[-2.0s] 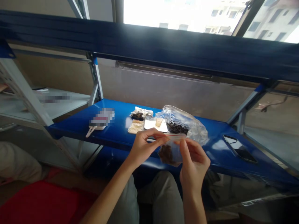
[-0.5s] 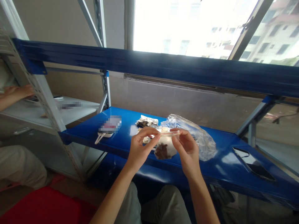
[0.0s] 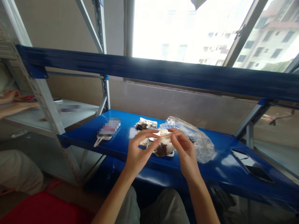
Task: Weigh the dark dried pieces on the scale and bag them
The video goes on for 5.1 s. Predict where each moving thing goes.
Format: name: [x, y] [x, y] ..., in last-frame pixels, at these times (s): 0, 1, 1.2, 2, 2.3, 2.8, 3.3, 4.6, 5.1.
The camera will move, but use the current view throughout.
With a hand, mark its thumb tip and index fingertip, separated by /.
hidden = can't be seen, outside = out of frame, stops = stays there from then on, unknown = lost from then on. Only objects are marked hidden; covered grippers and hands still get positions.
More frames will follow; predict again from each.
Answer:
small clear zip bag of dark pieces: [164, 145] [166, 153] [164, 149] [161, 149] [160, 149] [156, 143] [150, 145] [140, 122] [151, 118]
left hand: [160, 140]/[160, 138] [164, 143]/[164, 146] [163, 144]/[165, 143] [155, 138]/[157, 139] [157, 141]/[156, 140] [153, 136]/[152, 136] [153, 135]/[152, 138] [141, 115]/[139, 115] [155, 118]/[150, 111]
right hand: [172, 136]/[168, 136] [167, 142]/[166, 143] [167, 141]/[165, 144] [169, 141]/[168, 144] [166, 144]/[166, 147] [162, 144]/[161, 145] [157, 140]/[157, 146] [172, 134]/[171, 133] [173, 139]/[170, 135]

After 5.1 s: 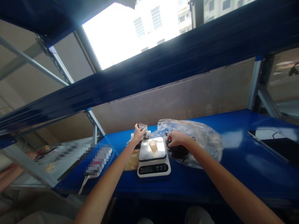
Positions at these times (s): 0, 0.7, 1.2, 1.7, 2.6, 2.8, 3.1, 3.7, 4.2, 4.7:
left hand: [146, 129]/[139, 123] [145, 132]/[146, 133] [128, 135]/[127, 133] [123, 141]/[125, 141] [120, 141]/[119, 141] stops
right hand: [171, 145]/[168, 142] [171, 142]/[169, 141] [170, 139]/[169, 139] [171, 142]/[172, 138] [172, 139]/[171, 139] [171, 138]/[171, 138] [170, 135]/[169, 135] [169, 139]/[168, 138] [171, 148]/[167, 143] [170, 146]/[167, 144]

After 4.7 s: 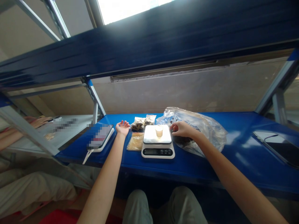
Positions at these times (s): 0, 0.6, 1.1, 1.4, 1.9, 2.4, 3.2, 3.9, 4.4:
pinch of dark dried pieces: hidden hidden hidden hidden hidden hidden [171, 129] [166, 120] [159, 126]
right hand: [174, 134]/[170, 131] [175, 137]/[170, 129] [174, 137]/[170, 128] [174, 134]/[169, 128] [174, 129]/[171, 124] [173, 135]/[170, 130] [171, 131]/[171, 130] [165, 121]/[165, 119] [158, 128]/[156, 126]

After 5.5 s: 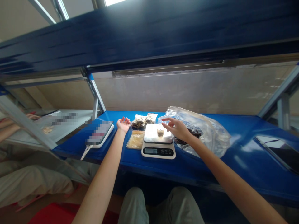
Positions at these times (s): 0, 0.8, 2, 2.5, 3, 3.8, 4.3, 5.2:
right hand: [163, 124]/[162, 121] [181, 128]/[182, 128] [190, 129]/[188, 128] [182, 127]/[183, 128] unknown

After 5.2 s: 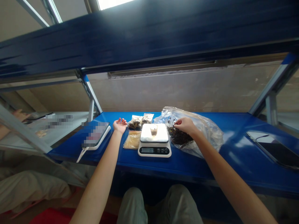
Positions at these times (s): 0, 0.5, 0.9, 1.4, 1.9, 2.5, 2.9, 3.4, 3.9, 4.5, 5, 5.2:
pinch of dark dried pieces: [175, 126] [168, 120] [156, 125] [156, 126] [153, 131] hidden hidden hidden hidden hidden hidden hidden
right hand: [175, 126]/[175, 127] [169, 122]/[167, 121] [157, 127]/[155, 123] [155, 127]/[154, 123] [161, 120]/[160, 119] [172, 128]/[170, 125] [171, 130]/[170, 128] [173, 129]/[170, 127] [172, 128]/[169, 125] [172, 127]/[170, 124] stops

